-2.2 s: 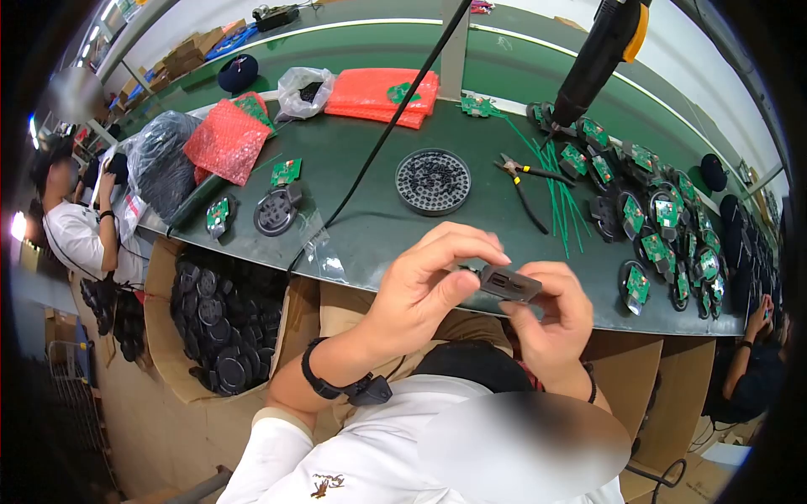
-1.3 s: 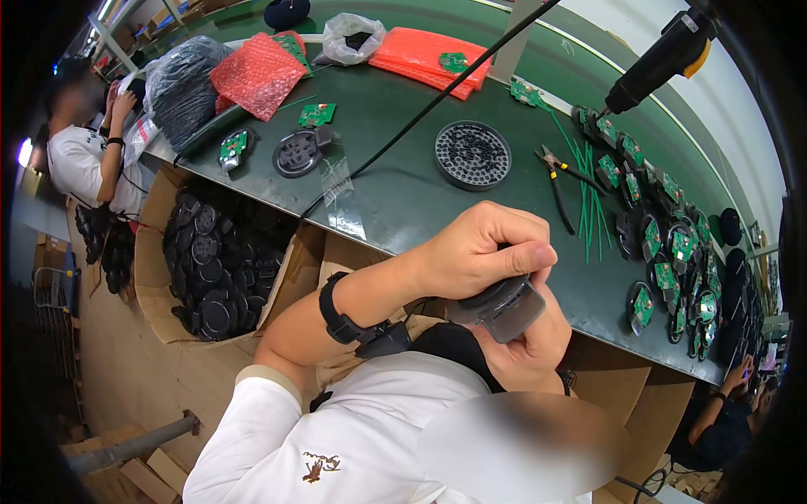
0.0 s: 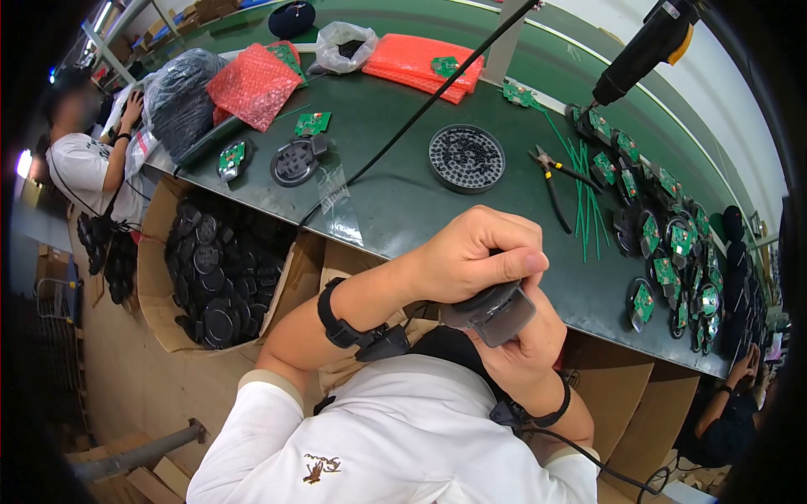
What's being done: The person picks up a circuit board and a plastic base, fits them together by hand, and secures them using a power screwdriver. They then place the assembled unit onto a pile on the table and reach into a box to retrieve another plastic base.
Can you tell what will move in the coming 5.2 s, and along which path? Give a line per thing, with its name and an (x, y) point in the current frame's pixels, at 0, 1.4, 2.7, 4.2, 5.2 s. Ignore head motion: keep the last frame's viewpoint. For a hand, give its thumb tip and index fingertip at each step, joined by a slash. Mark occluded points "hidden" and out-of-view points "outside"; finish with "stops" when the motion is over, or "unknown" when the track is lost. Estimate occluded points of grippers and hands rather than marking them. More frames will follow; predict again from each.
black plastic base with circuit board fitted: (489, 310) (689, 210) hidden hidden hidden
left hand: (542, 266)/(518, 291) (467, 242)/(474, 239) (408, 220)/(411, 214) (292, 272)/(280, 263) (226, 251)/(221, 244)
right hand: (469, 309)/(485, 295) (694, 223)/(699, 219) (529, 209)/(531, 212) stops

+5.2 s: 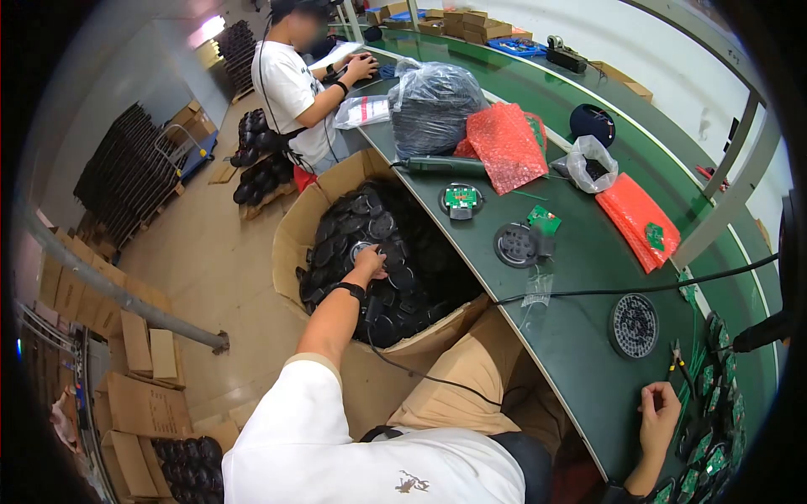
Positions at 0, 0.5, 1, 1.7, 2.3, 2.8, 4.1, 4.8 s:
round black plastic base: (364, 253) (384, 227) (606, 251) (605, 378) (601, 397) (603, 382) (613, 396) (615, 395)
round black plastic base: hidden (376, 212) (585, 226) stops
green circuit board: (654, 236) (654, 236) (654, 236) (654, 236) (654, 236) (656, 235) (617, 394) (616, 398)
left hand: (385, 254)/(383, 244) (377, 233)/(371, 216) (601, 244)/(608, 223) (586, 372)/(603, 344) (586, 416)/(617, 376) (574, 402)/(607, 397) (585, 418)/(613, 384) (582, 419)/(611, 387)
right hand: (646, 389)/(647, 394) (643, 393)/(644, 395) (642, 394)/(645, 396) (637, 395)/(641, 387) (603, 419)/(617, 411) (659, 257)/(665, 258) (609, 419)/(627, 389) (612, 423)/(627, 394)

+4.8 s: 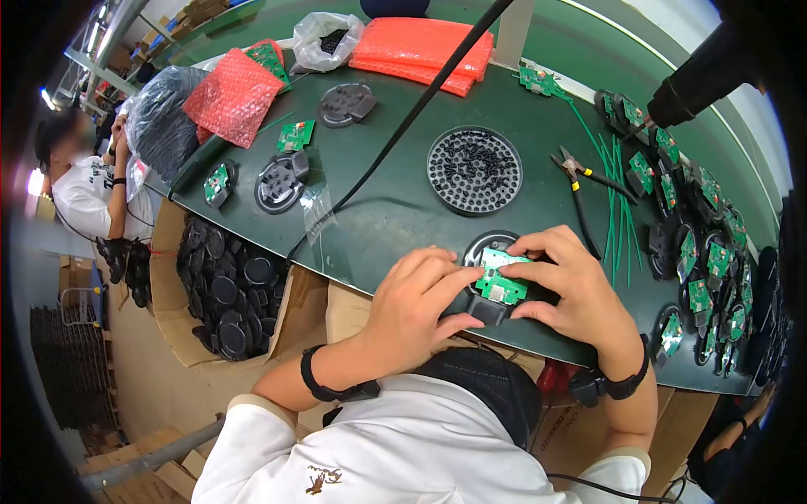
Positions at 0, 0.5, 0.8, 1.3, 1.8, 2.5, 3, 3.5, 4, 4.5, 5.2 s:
round black plastic base: (494, 276) (495, 274) (494, 274) (499, 254) (499, 261) (499, 262) (499, 265) (498, 266) stops
green circuit board: (501, 277) (501, 274) (500, 272) (490, 246) hidden hidden hidden hidden hidden hidden hidden
left hand: (473, 325)/(477, 272) (475, 326)/(481, 272) (480, 319)/(482, 275) (482, 267)/(479, 233) (475, 267)/(477, 237) (472, 265)/(477, 239) (475, 265)/(479, 244) (481, 277)/(482, 245) (479, 276)/(486, 243) (483, 276)/(487, 244) (483, 275)/(482, 249)
right hand: (517, 312)/(509, 269) (522, 304)/(512, 266) (523, 306)/(509, 269) (513, 270)/(498, 237) (512, 269)/(493, 236) (515, 271)/(495, 238) (515, 273)/(495, 240) (512, 273)/(493, 241) (509, 279)/(494, 242) stops

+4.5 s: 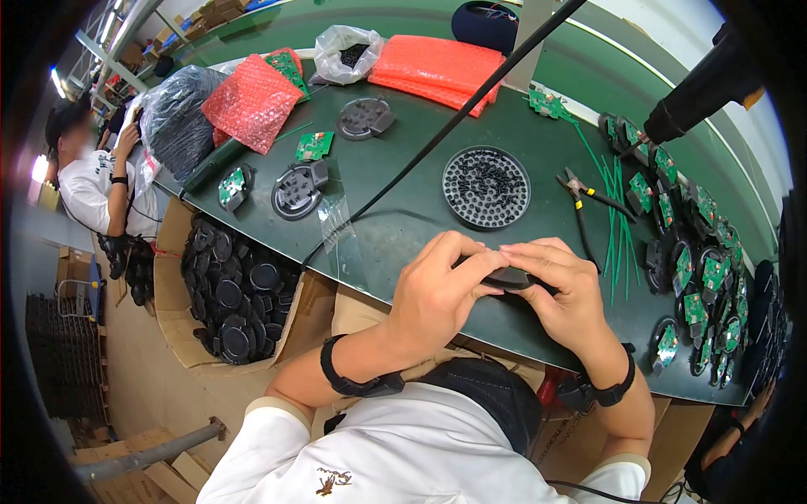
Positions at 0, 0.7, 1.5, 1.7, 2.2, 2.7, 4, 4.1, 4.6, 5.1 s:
round black plastic base: (507, 278) (503, 279) (509, 277) (509, 277) (510, 282) (507, 285) (489, 286) stops
left hand: (494, 286)/(499, 256) (494, 285)/(494, 261) (498, 284)/(496, 259) (509, 288)/(499, 260) (505, 296)/(496, 265) (504, 301)/(499, 270) (488, 345)/(486, 293) stops
right hand: (518, 289)/(504, 254) (513, 288)/(503, 257) (517, 290)/(518, 269) (514, 291)/(519, 271) (523, 284)/(519, 274) (521, 291)/(518, 281) (514, 281)/(501, 266) (514, 281)/(501, 266) (503, 294)/(502, 267) (501, 296)/(502, 270)

